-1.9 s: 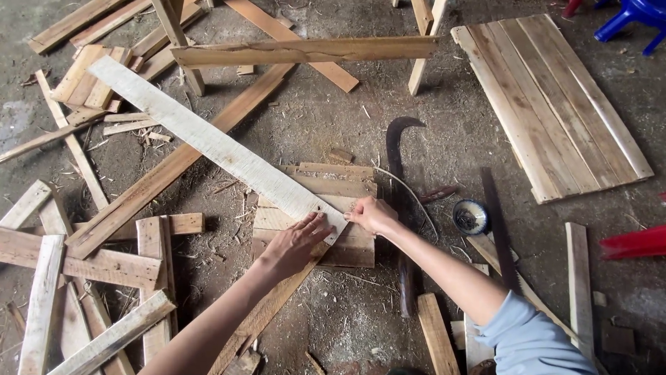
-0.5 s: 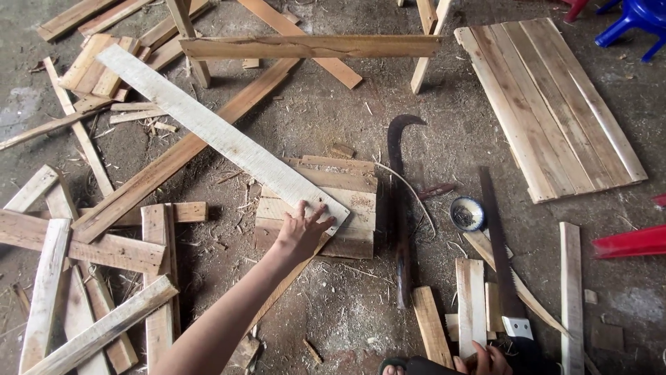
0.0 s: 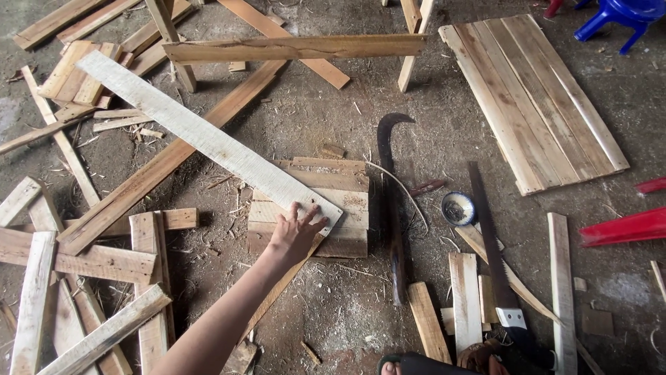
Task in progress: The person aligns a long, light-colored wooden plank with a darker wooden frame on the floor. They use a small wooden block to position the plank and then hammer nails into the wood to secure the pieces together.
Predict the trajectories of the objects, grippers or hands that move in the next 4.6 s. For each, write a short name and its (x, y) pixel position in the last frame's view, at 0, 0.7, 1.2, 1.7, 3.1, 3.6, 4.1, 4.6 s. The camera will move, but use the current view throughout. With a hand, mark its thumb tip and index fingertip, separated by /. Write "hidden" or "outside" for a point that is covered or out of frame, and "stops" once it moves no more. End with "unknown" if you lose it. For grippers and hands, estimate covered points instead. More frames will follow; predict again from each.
brown wooden plank: (268, 300) (275, 297) (281, 292) hidden hidden hidden hidden hidden
hammer with wooden handle: hidden (447, 270) (402, 258) (402, 260) (405, 269) (404, 264) stops

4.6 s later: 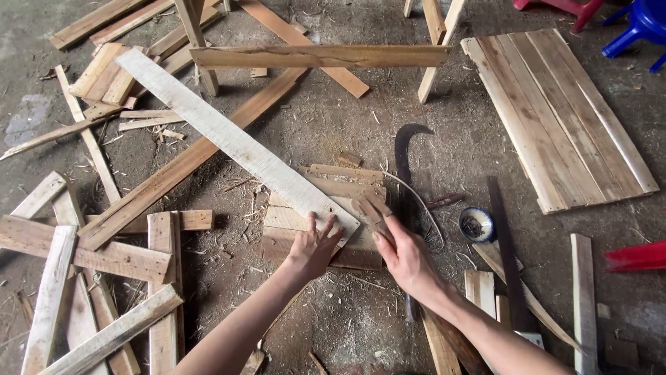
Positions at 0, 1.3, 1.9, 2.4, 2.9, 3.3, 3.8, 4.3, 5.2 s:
brown wooden plank: hidden (284, 306) (284, 306) (284, 306) (275, 315) (240, 327) (261, 304) stops
hammer with wooden handle: (416, 281) (415, 281) (415, 288) (470, 354) hidden hidden hidden hidden hidden
left hand: (315, 258)/(339, 230) (314, 256)/(340, 230) (315, 256)/(342, 230) (320, 247)/(349, 227) (330, 274)/(329, 218) (280, 307)/(265, 256) (289, 310)/(270, 267) stops
right hand: (377, 242)/(373, 219) (378, 242)/(376, 217) (367, 248)/(370, 228) (474, 361)/(475, 343) outside/(497, 363) (369, 232)/(365, 219) (361, 227)/(361, 218) stops

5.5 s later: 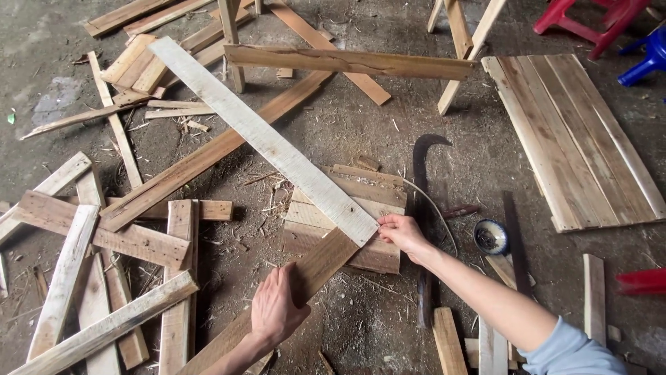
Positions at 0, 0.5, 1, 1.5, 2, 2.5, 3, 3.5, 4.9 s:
long white wooden plank: (263, 140) (262, 138) (262, 138) (262, 139) (258, 136) (247, 151) (221, 150) (228, 150) (241, 160)
brown wooden plank: (275, 304) (278, 300) (277, 304) (282, 294) (277, 306) (292, 312) (300, 315) stops
left hand: (302, 308)/(290, 266) (304, 308)/(289, 266) (307, 306)/(289, 266) (309, 309)/(289, 267) (311, 309)/(290, 263) (317, 320)/(296, 280) (323, 325)/(297, 287) (323, 319)/(298, 283) (325, 318)/(297, 280)

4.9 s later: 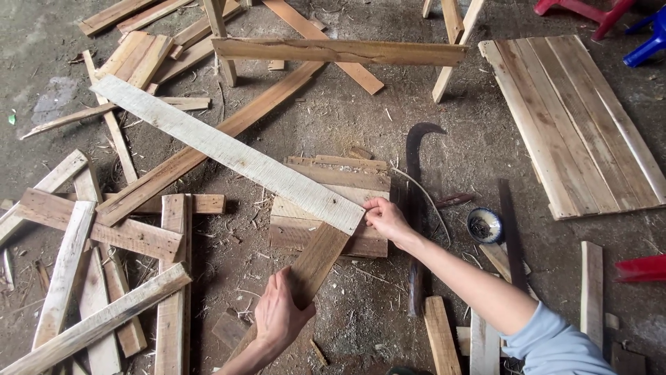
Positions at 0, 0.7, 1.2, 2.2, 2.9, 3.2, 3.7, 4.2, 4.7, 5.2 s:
long white wooden plank: (229, 153) (231, 155) (229, 153) (230, 154) (229, 144) (239, 149) (239, 151) (240, 136) (261, 152) (264, 153)
brown wooden plank: (289, 300) (289, 302) (292, 301) (292, 299) (295, 292) (293, 292) (294, 294) (282, 294) (280, 288) (279, 284)
left hand: (312, 307)/(286, 270) (305, 270)/(291, 276) (305, 267)/(295, 279) (302, 265)/(293, 278) (303, 266)/(295, 280) (299, 265)/(291, 281) (304, 256)/(295, 268) (304, 259)/(294, 273) (297, 248)/(296, 263) (294, 246)/(295, 261)
right hand: (370, 218)/(365, 209) (366, 217)/(363, 209) (360, 202)/(365, 216) (362, 203)/(368, 212) (367, 206)/(365, 210) (361, 199)/(368, 215) (365, 206)/(368, 213) (369, 212)/(370, 220) (361, 204)/(363, 206) (366, 204)/(358, 205)

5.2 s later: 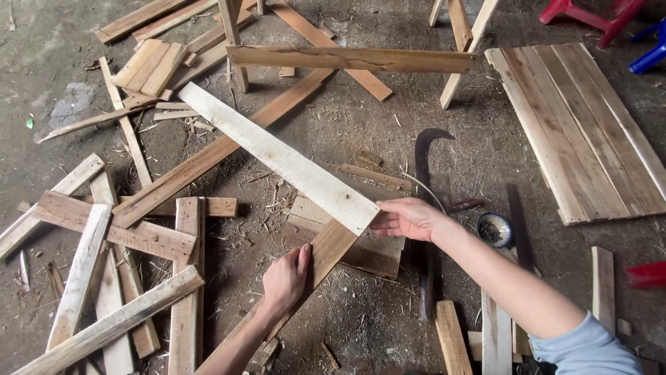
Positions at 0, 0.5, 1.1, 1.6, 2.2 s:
long white wooden plank: (278, 156) (268, 147) (261, 140) (276, 147) (291, 141)
brown wooden plank: (291, 285) (271, 281) (260, 272) (292, 276) (321, 268)
left hand: (307, 248)/(306, 263) (283, 238)/(286, 262) (270, 226)/(274, 255) (313, 234)/(312, 256) (340, 219)/(332, 244)
right hand: (378, 207)/(369, 208) (372, 205)/(356, 205) (347, 215)/(332, 199) (364, 215)/(362, 212) (387, 208)/(388, 205)

